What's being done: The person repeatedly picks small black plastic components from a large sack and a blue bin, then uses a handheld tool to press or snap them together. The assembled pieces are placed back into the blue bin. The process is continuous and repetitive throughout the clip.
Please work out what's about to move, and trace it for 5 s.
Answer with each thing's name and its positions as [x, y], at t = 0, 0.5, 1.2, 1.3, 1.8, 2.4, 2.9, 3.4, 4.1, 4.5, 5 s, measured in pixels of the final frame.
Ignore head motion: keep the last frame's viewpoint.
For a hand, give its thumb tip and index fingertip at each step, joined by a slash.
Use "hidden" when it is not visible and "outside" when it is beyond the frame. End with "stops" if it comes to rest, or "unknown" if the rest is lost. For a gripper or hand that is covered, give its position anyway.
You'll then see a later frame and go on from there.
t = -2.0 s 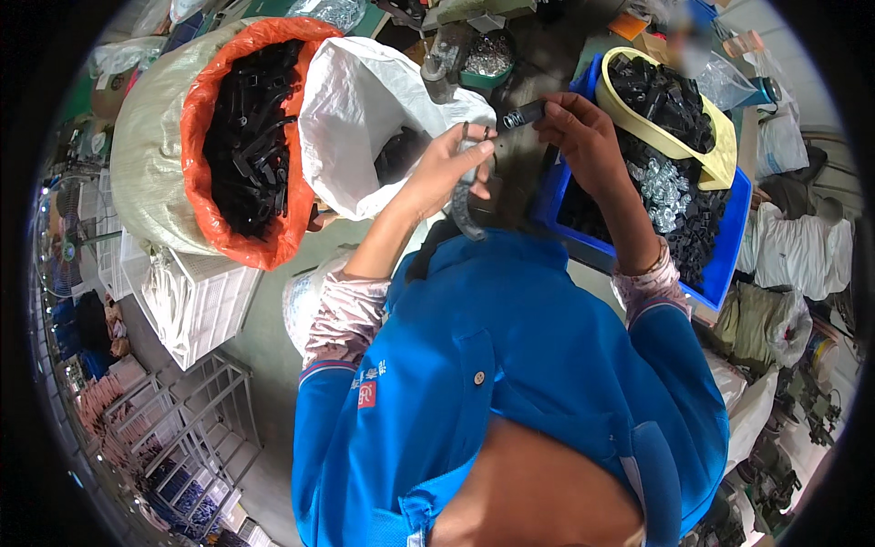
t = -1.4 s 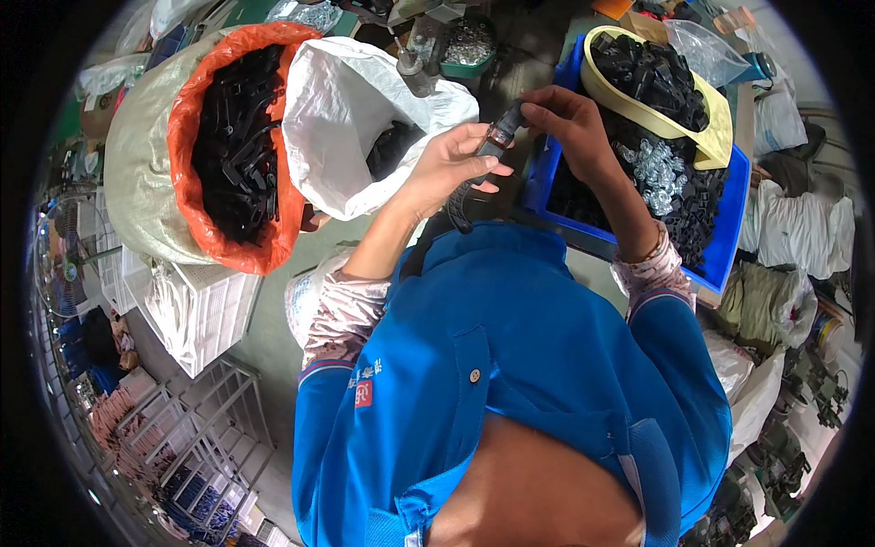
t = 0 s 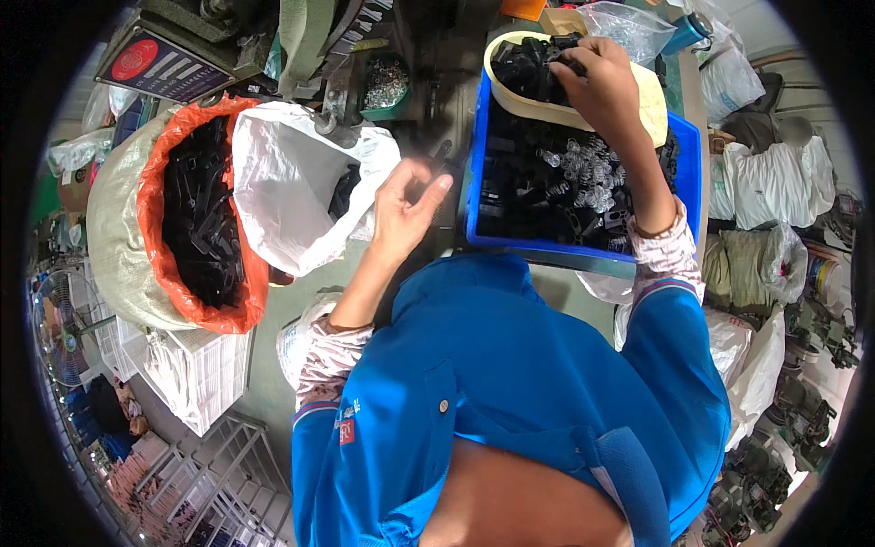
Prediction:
curved black plastic lever: [427, 178] [392, 154] [328, 153] [325, 150] [319, 137] [320, 119] [310, 122] [316, 123] hidden hidden hidden
black plastic bracket: [571, 64] [505, 103] [365, 131] [361, 129] [353, 123] [351, 105] [339, 108] [337, 101] hidden hidden hidden
curved black plastic lever: hidden hidden hidden hidden hidden hidden hidden hidden [203, 196] [174, 236] [209, 232]
left hand: [443, 182]/[424, 189] [404, 165]/[388, 177] [332, 171]/[314, 180] [328, 169]/[308, 178] [314, 157]/[311, 148] [319, 137]/[320, 113] [306, 141]/[303, 131] [315, 140]/[308, 128] [209, 223]/[194, 205] [183, 224]/[176, 211] [187, 214]/[194, 200]
right hand: [557, 71]/[567, 56] [513, 90]/[503, 71] [363, 140]/[358, 127] [360, 138]/[352, 124] [352, 133]/[343, 116] [348, 120]/[350, 106] [398, 96]/[396, 88] [432, 100]/[428, 85] [399, 84]/[402, 78] [329, 102]/[332, 101] [307, 108]/[312, 99]

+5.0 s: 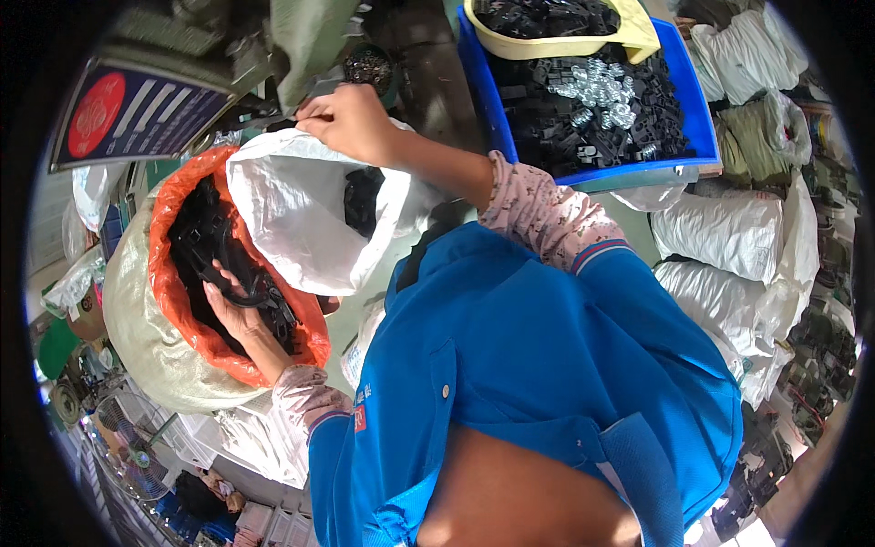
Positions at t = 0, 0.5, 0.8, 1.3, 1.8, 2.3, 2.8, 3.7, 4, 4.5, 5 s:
curved black plastic lever: [241, 291] [335, 213] [350, 219] [404, 190] [500, 120] [535, 123] [551, 123] [513, 118] [531, 106] [527, 115] [533, 124]
small metal coil spring: hidden hidden hidden hidden hidden [625, 143] [583, 129] [555, 123] [573, 114] [569, 127] [568, 141]
left hand: [211, 283]/[212, 267] [309, 201]/[324, 170] [324, 205]/[335, 177] [392, 160]/[407, 136] [531, 124]/[521, 109] [564, 136]/[553, 119] [578, 138]/[556, 114] [547, 125]/[530, 113] [563, 114]/[546, 100] [559, 120]/[543, 111] [562, 135]/[542, 114]
right hand: [301, 125]/[301, 115] [297, 125]/[295, 123] [300, 128]/[300, 126] [511, 92]/[507, 86] [562, 148]/[564, 128] [631, 148]/[633, 143] [597, 132]/[591, 133] [568, 129]/[560, 121] [586, 121]/[584, 105] [583, 137]/[582, 126] [577, 135]/[567, 139]

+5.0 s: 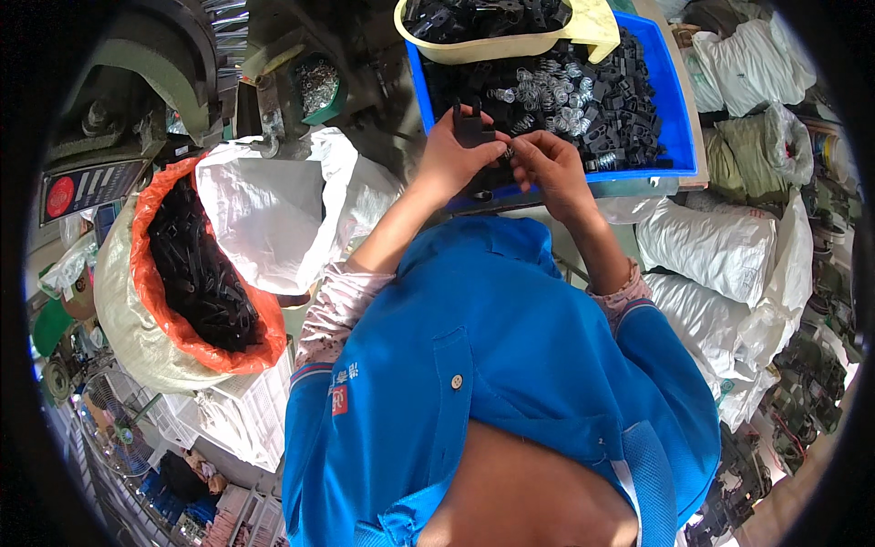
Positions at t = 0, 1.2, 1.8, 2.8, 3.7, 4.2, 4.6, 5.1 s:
curved black plastic lever: [469, 133] [458, 130] [440, 129] [458, 148] [430, 207] [436, 177] [465, 194] [456, 152]
small metal coil spring: [507, 149] [503, 142] [486, 139] [494, 166] [464, 208] [477, 188] [502, 177] [498, 157]
left hand: [500, 144]/[481, 121] [492, 140]/[488, 127] [480, 138]/[464, 120] [487, 157]/[481, 148] [459, 192]/[453, 187] [467, 186]/[452, 161] [493, 168]/[487, 159] [488, 154]/[476, 139]
right hand: [516, 143]/[507, 147] [515, 155]/[516, 135] [535, 150]/[540, 140] [510, 168]/[507, 157] [494, 225]/[473, 212] [485, 193]/[481, 183] [527, 195]/[520, 180] [598, 144]/[604, 136]

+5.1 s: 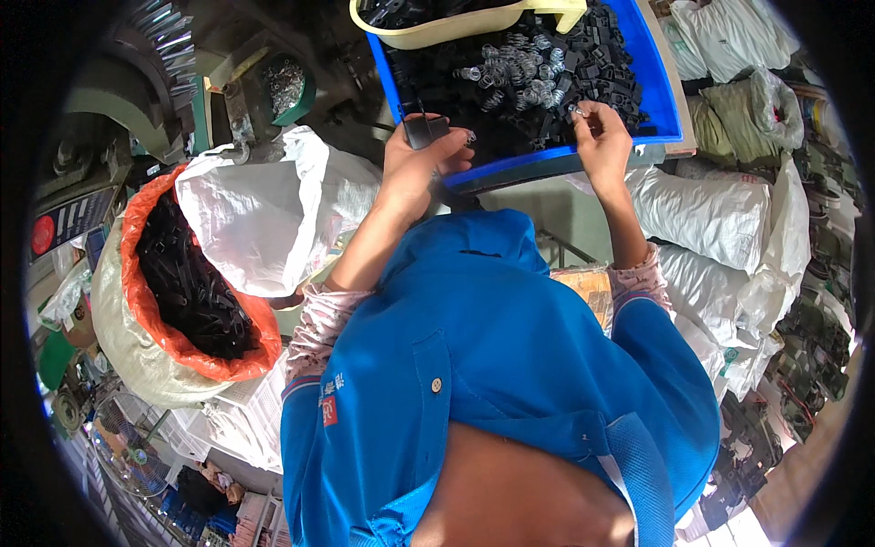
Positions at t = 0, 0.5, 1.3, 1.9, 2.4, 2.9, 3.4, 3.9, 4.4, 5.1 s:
curved black plastic lever: [425, 135] [426, 128] [323, 171] [306, 185] [296, 183] [299, 182] [307, 168] [342, 188] [370, 201] [382, 192]
small black plastic slider: hidden hidden [337, 155] [344, 159] [338, 152] [339, 144] [357, 133] [379, 117] [386, 107] [387, 134]
small metal coil spring: [469, 137] [470, 126] [334, 155] [319, 160] [320, 161] [320, 158] [337, 146] [358, 133] [376, 130] hidden
left hand: [457, 134]/[445, 121] [458, 133]/[438, 112] [359, 164]/[331, 156] [327, 163]/[307, 161] [317, 168]/[307, 163] [318, 163]/[314, 164] [334, 152]/[331, 152] [335, 146]/[341, 147] [378, 166]/[384, 135] [395, 153]/[385, 134]
right hand: [575, 115]/[581, 105] [550, 123]/[553, 101] [341, 148]/[328, 139] [334, 152]/[322, 139] [350, 150]/[340, 140] [351, 144]/[340, 131] [370, 133]/[358, 119] [395, 106]/[381, 100] [398, 84]/[389, 83] [395, 127]/[393, 123]

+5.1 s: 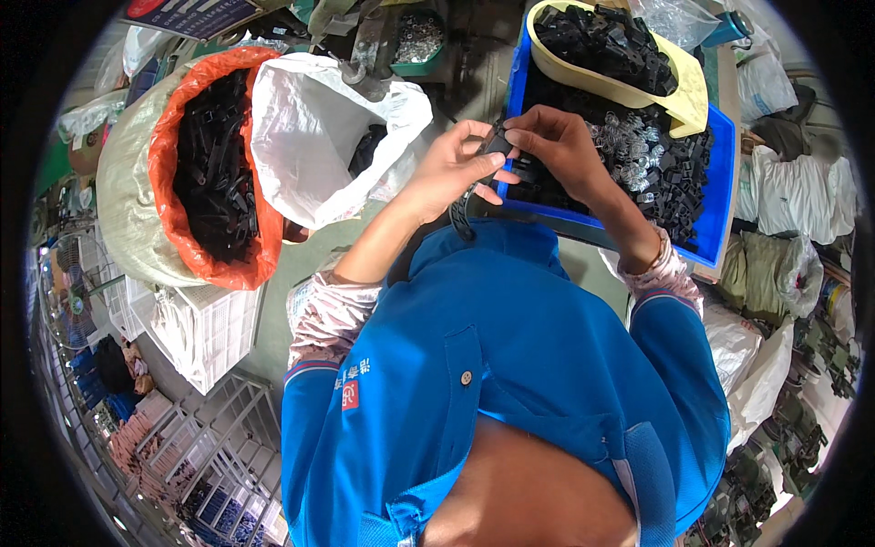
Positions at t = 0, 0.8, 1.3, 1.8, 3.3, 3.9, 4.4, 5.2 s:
curved black plastic lever: [469, 185] [450, 150] [420, 139] [384, 110] [342, 70] [336, 68] [340, 69] hidden
black plastic bracket: hidden hidden outside [427, 79] [391, 60] [394, 56] [374, 53] hidden
left hand: [502, 158]/[498, 137] [481, 146]/[463, 152] [448, 137]/[434, 139] [394, 126]/[376, 133] [338, 81]/[341, 55] [330, 86]/[325, 72] [331, 87]/[325, 77] [212, 160]/[192, 161]
right hand: [514, 137]/[511, 132] [651, 14]/[652, 8] [617, 4]/outside [441, 86]/[433, 69] [379, 67]/[381, 53] [415, 39]/[412, 38] [446, 45]/[438, 30] [462, 33]/[464, 28]

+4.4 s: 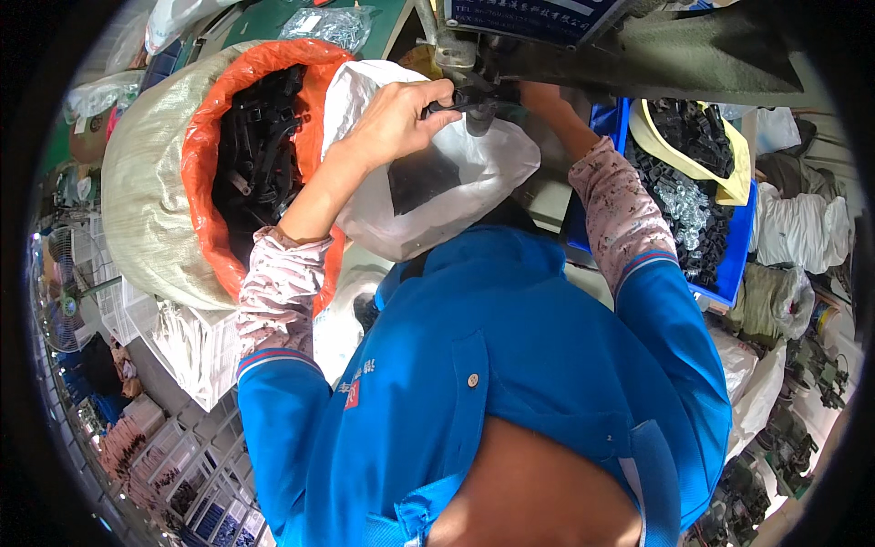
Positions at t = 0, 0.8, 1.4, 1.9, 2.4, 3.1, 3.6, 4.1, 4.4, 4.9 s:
curved black plastic lever: hidden hidden [302, 176] [465, 159] [567, 170] [623, 193] [618, 199] [598, 178] [588, 173] [574, 163]
small black plastic slider: hidden hidden hidden hidden hidden hidden hidden [626, 192] [621, 181] [618, 175]
small metal coil spring: hidden hidden hidden hidden hidden hidden [650, 204] [619, 176] [612, 174] [602, 173]
left hand: [450, 117]/[442, 104] [250, 169]/[223, 168] [306, 187]/[287, 162] [459, 155]/[458, 151] [594, 183]/[590, 170] [640, 214]/[641, 192] [633, 215]/[639, 192] [618, 189]/[616, 166] [611, 182]/[611, 169] [602, 175]/[596, 168]
right hand: [518, 80]/[511, 63] [537, 72]/[537, 66] [500, 86]/[496, 86] [478, 106]/[479, 99] [628, 189]/[636, 185] [692, 250]/[697, 246] [658, 211]/[658, 204] [640, 186]/[629, 173] [634, 191]/[618, 177] [633, 185]/[625, 166]

